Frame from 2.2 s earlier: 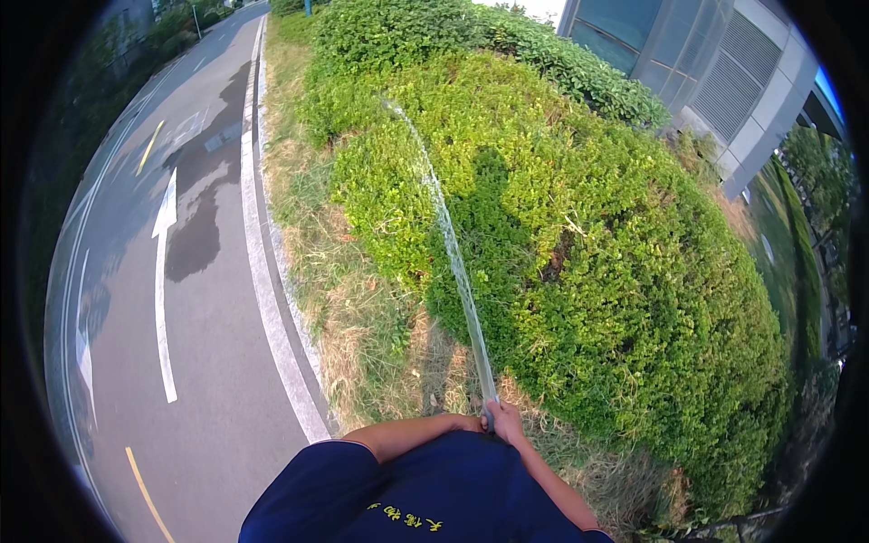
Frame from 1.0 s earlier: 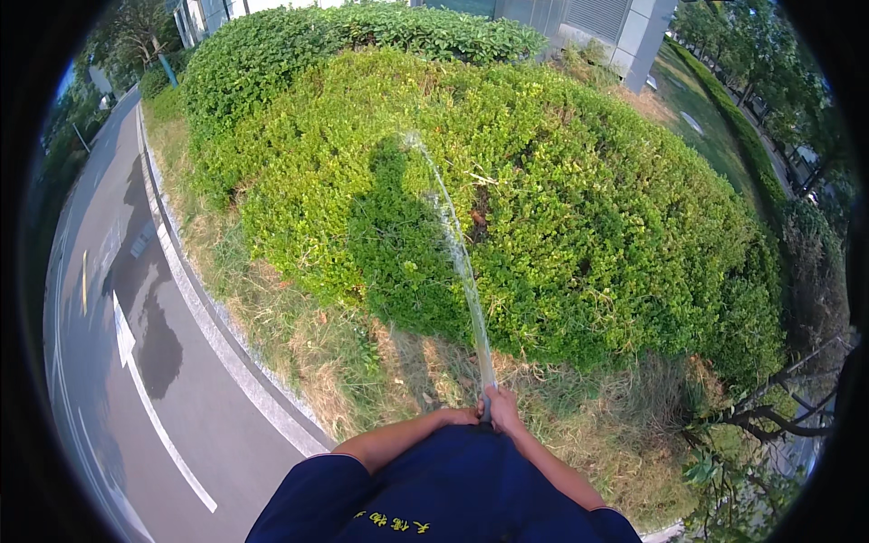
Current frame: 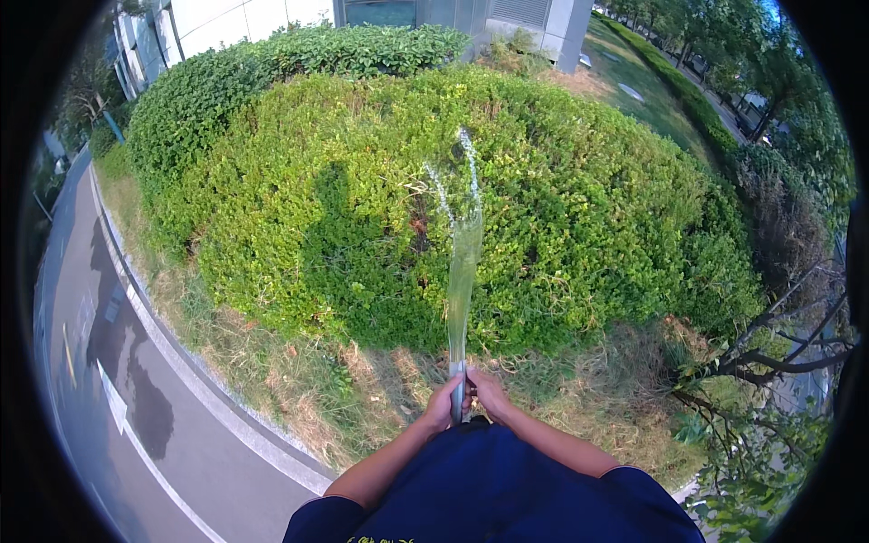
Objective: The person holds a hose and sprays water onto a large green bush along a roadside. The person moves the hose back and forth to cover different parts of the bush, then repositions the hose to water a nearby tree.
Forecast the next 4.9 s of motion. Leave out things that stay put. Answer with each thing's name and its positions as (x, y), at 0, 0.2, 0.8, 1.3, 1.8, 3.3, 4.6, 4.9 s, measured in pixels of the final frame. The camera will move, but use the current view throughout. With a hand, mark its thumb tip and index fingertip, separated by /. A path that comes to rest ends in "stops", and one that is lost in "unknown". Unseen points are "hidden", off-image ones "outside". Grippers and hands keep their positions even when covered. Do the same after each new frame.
grey garden hose: (458, 394) (458, 390) (495, 383) (522, 377) (496, 377) (460, 395) (538, 387) (537, 384)
left hand: (458, 373)/(468, 389) (454, 353)/(466, 371) (506, 354)/(515, 372) (545, 352)/(543, 373) (511, 346)/(518, 366) (452, 370)/(466, 382) (568, 376)/(560, 388) (563, 368)/(557, 383)
right hand: (469, 374)/(462, 384) (461, 412)/(457, 405) (476, 417)/(479, 411) (488, 404)/(485, 397) (471, 404)/(472, 396) (456, 430)/(457, 422) (498, 398)/(505, 400) (504, 398)/(510, 394)

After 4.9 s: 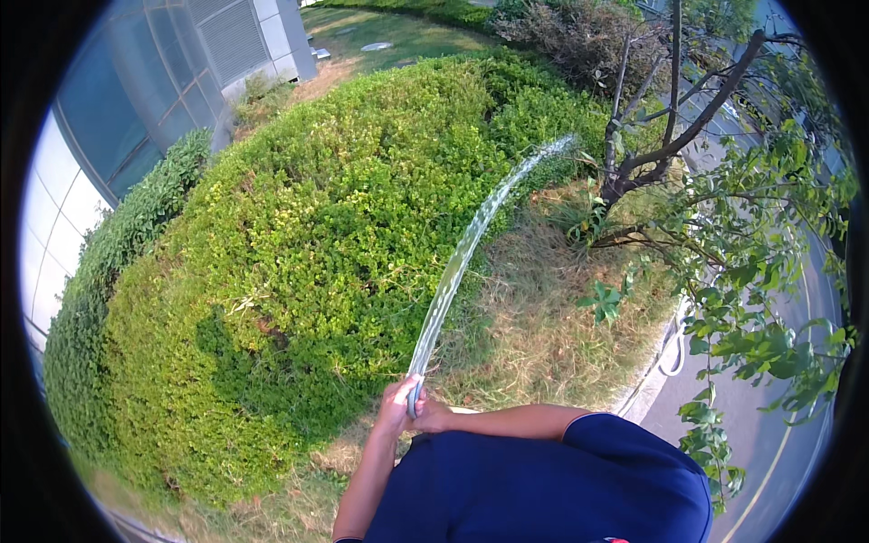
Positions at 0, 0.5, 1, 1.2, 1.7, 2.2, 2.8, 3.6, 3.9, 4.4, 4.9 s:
grey garden hose: (413, 399) (404, 398) (413, 397) (414, 398) (415, 400) (419, 398) (416, 398) (398, 405) (400, 405) (405, 403) (391, 412)

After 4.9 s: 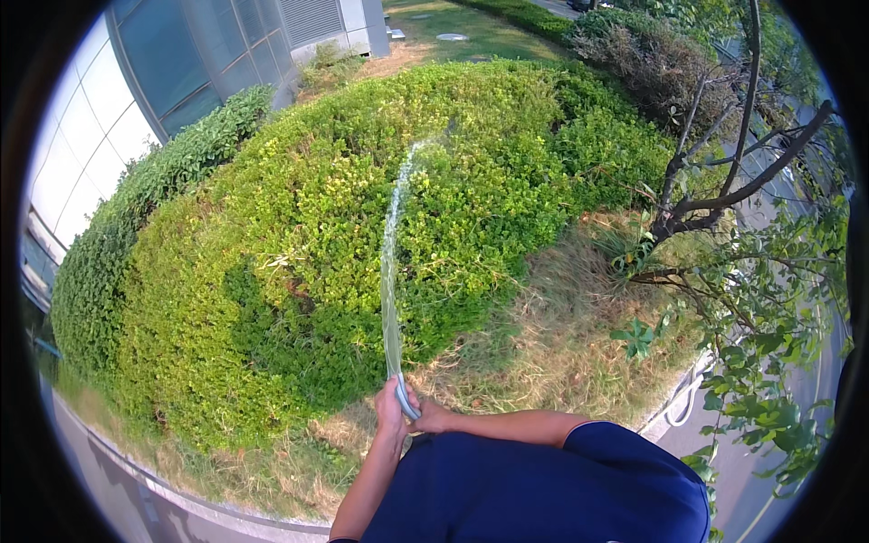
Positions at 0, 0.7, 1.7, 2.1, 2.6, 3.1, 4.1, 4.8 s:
grey garden hose: (405, 400) (416, 397) (441, 388) (425, 390) (418, 406) (447, 389) (422, 403) (430, 398)
left hand: (391, 377)/(406, 388) (411, 372)/(422, 385) (444, 360)/(451, 380) (422, 367)/(434, 382) (401, 373)/(417, 376) (465, 410)/(466, 403) (452, 416)/(450, 410) (456, 415)/(451, 411)
right hand: (407, 431)/(413, 421) (408, 428)/(414, 415) (418, 413)/(423, 398) (412, 419)/(418, 407) (412, 381)/(402, 390) (441, 370)/(437, 383) (406, 389)/(409, 402) (416, 381)/(416, 394)

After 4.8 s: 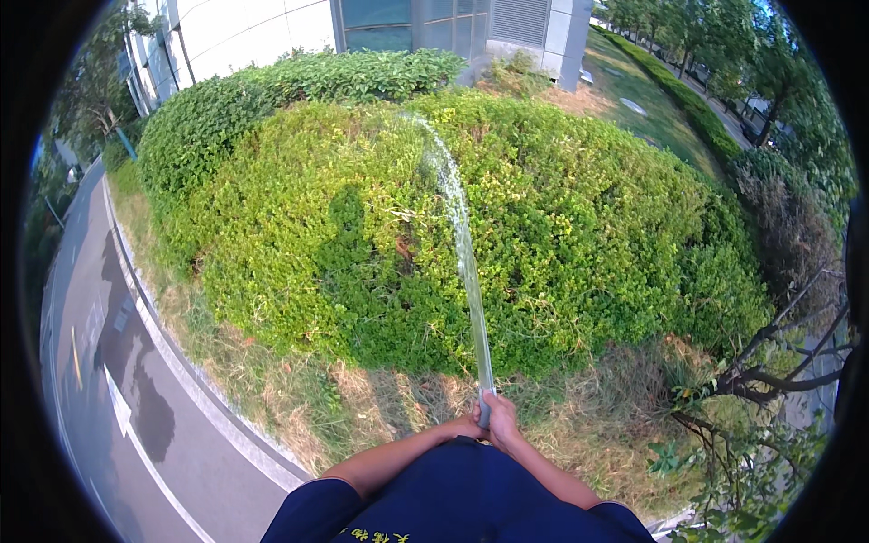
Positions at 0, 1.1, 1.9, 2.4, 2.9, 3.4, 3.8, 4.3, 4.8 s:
grey garden hose: (485, 411) (509, 420) (545, 435) (536, 424) (507, 410) (498, 412) (502, 417) (515, 422) (513, 421)
left hand: (492, 438)/(489, 432) (509, 446)/(505, 437) (539, 436)/(529, 444) (549, 404)/(546, 424) (530, 379)/(527, 404) (526, 390)/(520, 412) (529, 396)/(522, 417) (541, 407)/(536, 422) (541, 404)/(532, 423)
right hand: (488, 391)/(479, 402) (521, 402)/(509, 410) (575, 416)/(559, 418) (562, 406)/(546, 408) (474, 432)/(475, 422) (457, 430)/(463, 420) (459, 433)/(463, 424) (471, 430)/(476, 418) (471, 426)/(475, 418)

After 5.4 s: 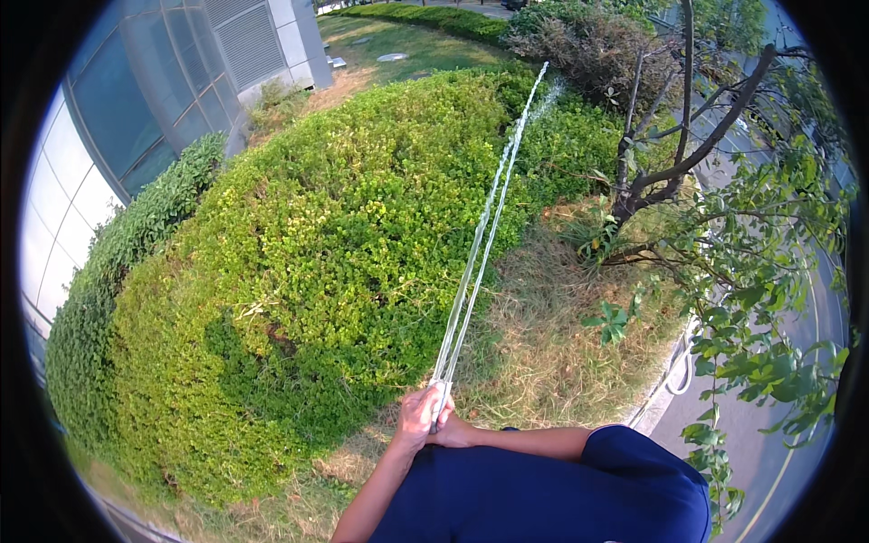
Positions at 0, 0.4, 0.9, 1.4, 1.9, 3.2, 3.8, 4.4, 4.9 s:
grey garden hose: (436, 411) (428, 413) (431, 413) (429, 413) (434, 411) (423, 411) (415, 413) (401, 419) (393, 423)
left hand: (437, 386)/(448, 406) (429, 387)/(443, 403) (432, 390)/(442, 405) (431, 388)/(441, 403) (436, 386)/(445, 402) (417, 379)/(433, 396) (402, 383)/(420, 396) (384, 392)/(402, 402) (372, 398)/(391, 408)
right hand: (414, 438)/(417, 428) (413, 443)/(417, 433) (411, 442)/(413, 432) (410, 442)/(411, 432) (413, 440)/(411, 426) (412, 441)/(416, 434) (412, 447)/(417, 440) (406, 452)/(416, 448) (403, 457)/(413, 452)

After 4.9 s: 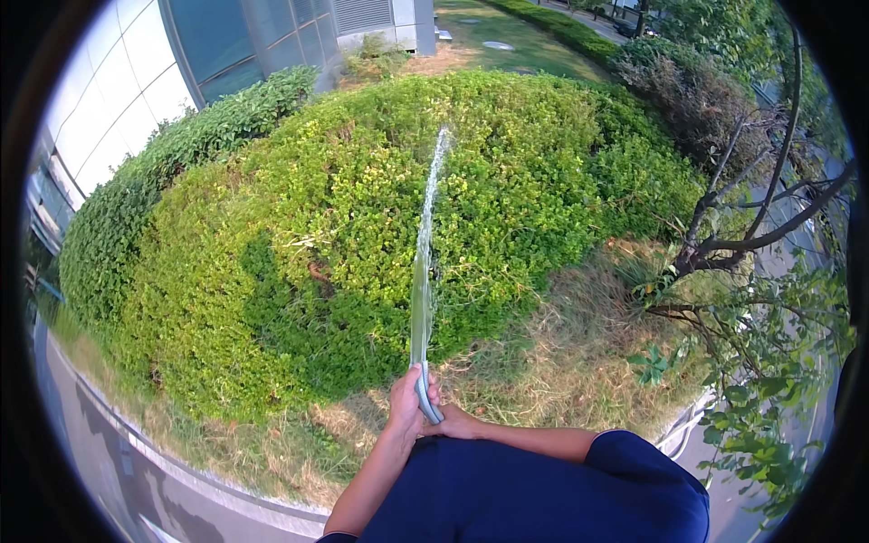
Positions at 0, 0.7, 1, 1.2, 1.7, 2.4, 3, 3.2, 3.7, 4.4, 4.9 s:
grey garden hose: (424, 395) (418, 408) (430, 401) (441, 395) (450, 400) (432, 401) (446, 399) (452, 399) (468, 399) (450, 405) (445, 406)
left hand: (415, 364)/(430, 380) (395, 372)/(409, 377) (416, 373)/(430, 378) (448, 401)/(453, 398) (474, 426)/(471, 418) (457, 425)/(454, 423) (458, 426)/(455, 420) (463, 427)/(456, 423) (473, 426)/(464, 423) (462, 429)/(460, 426) (461, 429)/(460, 428)
right hand: (419, 430)/(429, 429) (410, 385)/(402, 394) (425, 373)/(417, 390) (437, 371)/(431, 388) (438, 382)/(436, 395) (416, 386)/(416, 398) (438, 378)/(434, 390) (449, 376)/(442, 386) (470, 375)/(462, 386) (445, 381)/(440, 393) (435, 385)/(433, 399)

